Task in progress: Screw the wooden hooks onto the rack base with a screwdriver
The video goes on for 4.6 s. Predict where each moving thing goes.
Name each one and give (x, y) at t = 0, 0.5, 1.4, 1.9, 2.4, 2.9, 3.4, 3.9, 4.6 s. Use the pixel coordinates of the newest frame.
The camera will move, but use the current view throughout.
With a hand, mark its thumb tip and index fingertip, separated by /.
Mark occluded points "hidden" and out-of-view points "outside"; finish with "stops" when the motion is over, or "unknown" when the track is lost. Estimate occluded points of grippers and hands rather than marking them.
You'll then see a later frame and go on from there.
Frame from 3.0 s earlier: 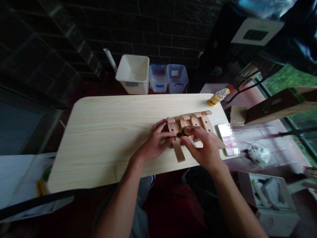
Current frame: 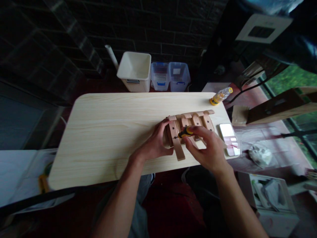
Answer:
left hand: (174, 149)/(172, 122) (180, 151)/(172, 122) (176, 147)/(180, 135) (176, 147)/(180, 136) (177, 147)/(180, 135) (177, 142)/(178, 136) (177, 138)/(178, 137) stops

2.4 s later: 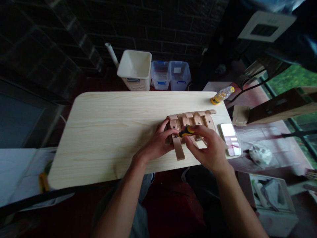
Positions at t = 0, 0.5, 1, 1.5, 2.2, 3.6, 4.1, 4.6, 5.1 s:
left hand: (178, 146)/(180, 135) (177, 141)/(179, 136) (178, 138)/(179, 136) (178, 138)/(178, 136) (178, 138)/(179, 136) (179, 139)/(180, 137) (178, 138)/(180, 136) (177, 137)/(179, 138) (176, 137)/(178, 138)
right hand: (187, 139)/(188, 129) (186, 139)/(188, 130) (186, 139)/(188, 129) (185, 140)/(186, 129) (186, 139)/(186, 130) (182, 139)/(182, 131) (183, 139)/(180, 126) stops

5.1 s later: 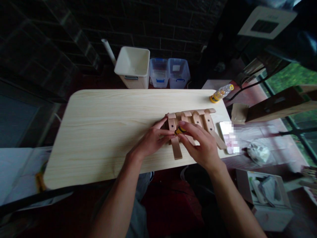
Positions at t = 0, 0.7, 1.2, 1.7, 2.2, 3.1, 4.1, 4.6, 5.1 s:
yellow and black screwdriver: (180, 130) (182, 128) (180, 129) (179, 129) (182, 129) (181, 130) (181, 131) (183, 131) (190, 135)
left hand: (174, 136)/(176, 137) (175, 136)/(176, 137) (173, 137)/(177, 136) (173, 136)/(177, 136) (173, 137)/(176, 136) (176, 137)/(177, 137) (175, 135)/(177, 135) (172, 140)/(177, 134) (180, 147)/(181, 139)
right hand: (182, 137)/(179, 122) (180, 136)/(179, 119) (179, 138)/(178, 120) (180, 138)/(176, 122) (180, 138)/(180, 121) (183, 136)/(182, 122) (184, 138)/(181, 128) (186, 138)/(184, 127) (191, 141)/(189, 132)

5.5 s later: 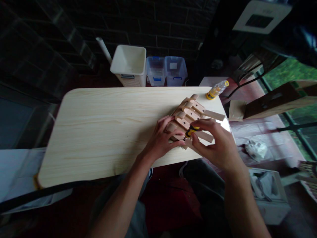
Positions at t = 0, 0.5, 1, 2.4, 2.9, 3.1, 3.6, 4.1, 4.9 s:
yellow and black screwdriver: (193, 129) (202, 123) (207, 124) (212, 125) stops
wooden rack with hooks: (187, 120) (186, 113) stops
left hand: (183, 143)/(183, 135) (188, 134)/(187, 127) (189, 133)/(190, 131) (195, 132)/(197, 132) (193, 133)/(194, 134) (193, 134)/(194, 133) (193, 134)/(195, 129) (193, 133)/(194, 132) (193, 133)/(194, 132)
right hand: (194, 136)/(190, 126) (204, 129)/(202, 119) (209, 129)/(204, 118) (216, 132)/(210, 115) (215, 132)/(210, 117) (214, 132)/(209, 118) (214, 131)/(208, 117) (216, 131)/(209, 118) (217, 132)/(213, 126)

